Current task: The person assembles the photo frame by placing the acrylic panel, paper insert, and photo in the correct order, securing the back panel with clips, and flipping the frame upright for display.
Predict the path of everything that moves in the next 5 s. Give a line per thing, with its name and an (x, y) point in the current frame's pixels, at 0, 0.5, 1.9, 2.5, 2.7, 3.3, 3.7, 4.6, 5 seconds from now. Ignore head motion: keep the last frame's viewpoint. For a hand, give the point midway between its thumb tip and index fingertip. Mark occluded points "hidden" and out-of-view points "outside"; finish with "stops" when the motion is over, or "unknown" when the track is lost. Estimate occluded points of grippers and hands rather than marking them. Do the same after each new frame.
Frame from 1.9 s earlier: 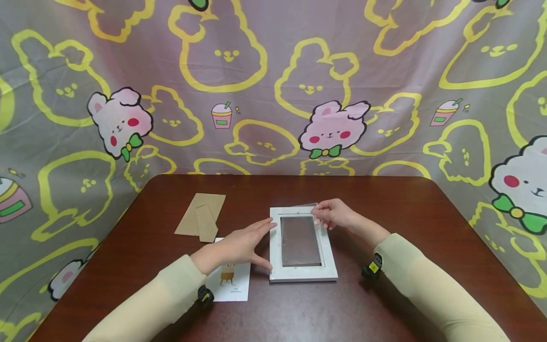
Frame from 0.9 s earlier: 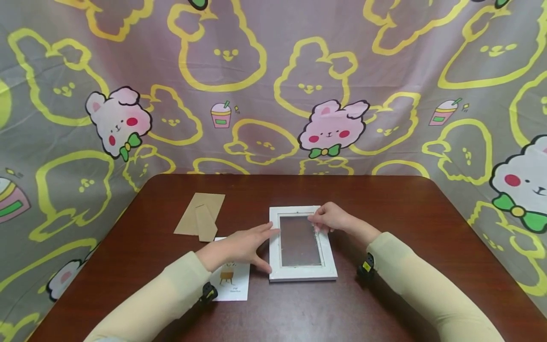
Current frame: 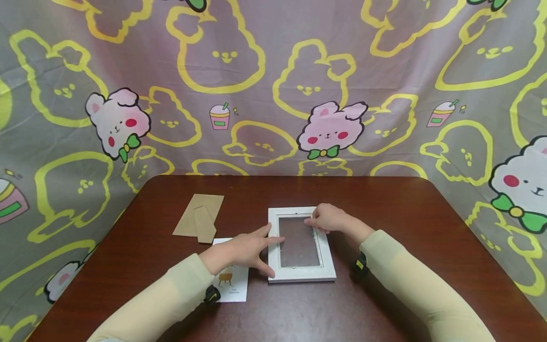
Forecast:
left hand: (279, 258) (279, 259) (279, 259) (279, 258) (279, 259) (279, 259) (279, 258) (215, 248) (211, 275)
right hand: (312, 227) (312, 227) (312, 227) (309, 208) (307, 211) stops

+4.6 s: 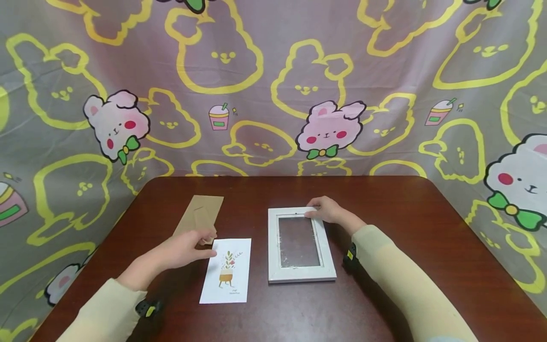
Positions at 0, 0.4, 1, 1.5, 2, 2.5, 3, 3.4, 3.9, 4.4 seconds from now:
left hand: (215, 249) (211, 275) (217, 276) (212, 280) (209, 281) (208, 282) (205, 279) (206, 281) (208, 280) (210, 279)

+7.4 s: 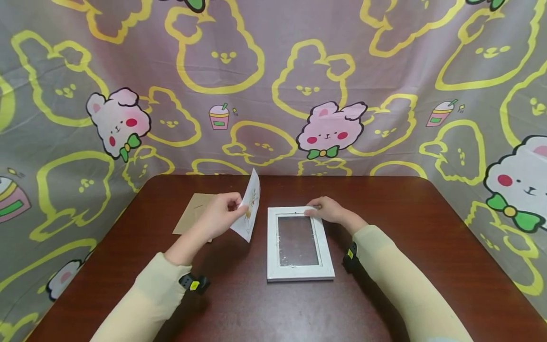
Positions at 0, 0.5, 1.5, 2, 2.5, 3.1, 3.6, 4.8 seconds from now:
white card with deer illustration: (249, 206) (260, 213) (285, 232) (288, 237) (289, 238) (292, 240) (294, 240) (297, 240)
left hand: (242, 211) (252, 217) (287, 234) (294, 236) (299, 238) (305, 244) (311, 251) (314, 253)

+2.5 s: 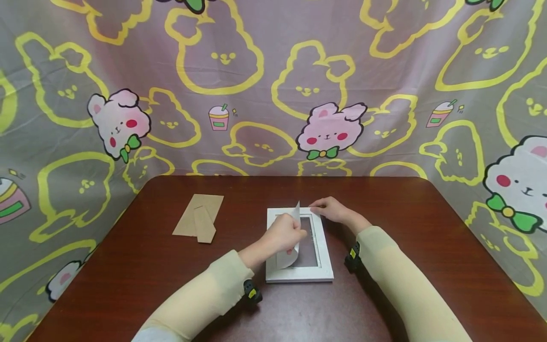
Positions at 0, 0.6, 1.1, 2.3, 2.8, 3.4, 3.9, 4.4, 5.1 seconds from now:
left hand: (299, 239) (305, 245) (311, 252) (314, 253) (302, 237) (284, 241) stops

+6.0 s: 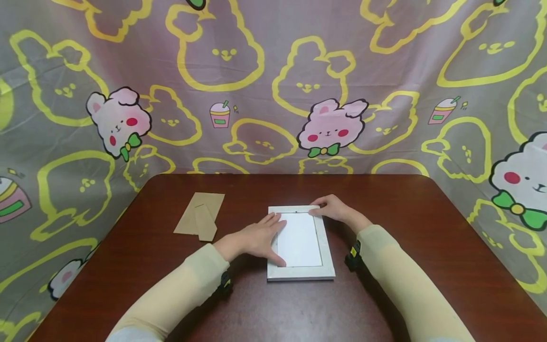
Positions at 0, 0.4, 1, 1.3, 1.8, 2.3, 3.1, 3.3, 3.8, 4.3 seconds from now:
left hand: (287, 242) (272, 226) (204, 205) (197, 206) (197, 205) (199, 213) stops

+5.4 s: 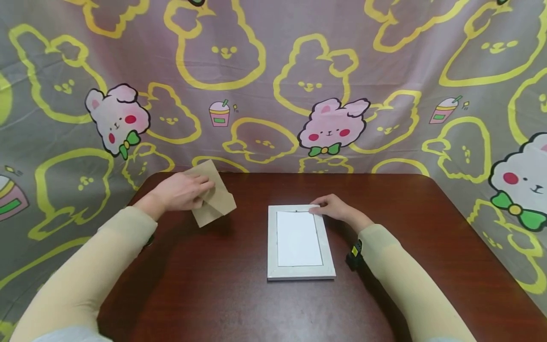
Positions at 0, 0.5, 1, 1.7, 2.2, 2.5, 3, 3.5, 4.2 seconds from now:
brown cardboard back panel with stand: (208, 193) (244, 195) (274, 203) (295, 221) (298, 229) (298, 231) (298, 235) stops
left hand: (203, 194) (235, 195) (267, 203) (292, 219) (298, 228) (297, 230) (297, 234) stops

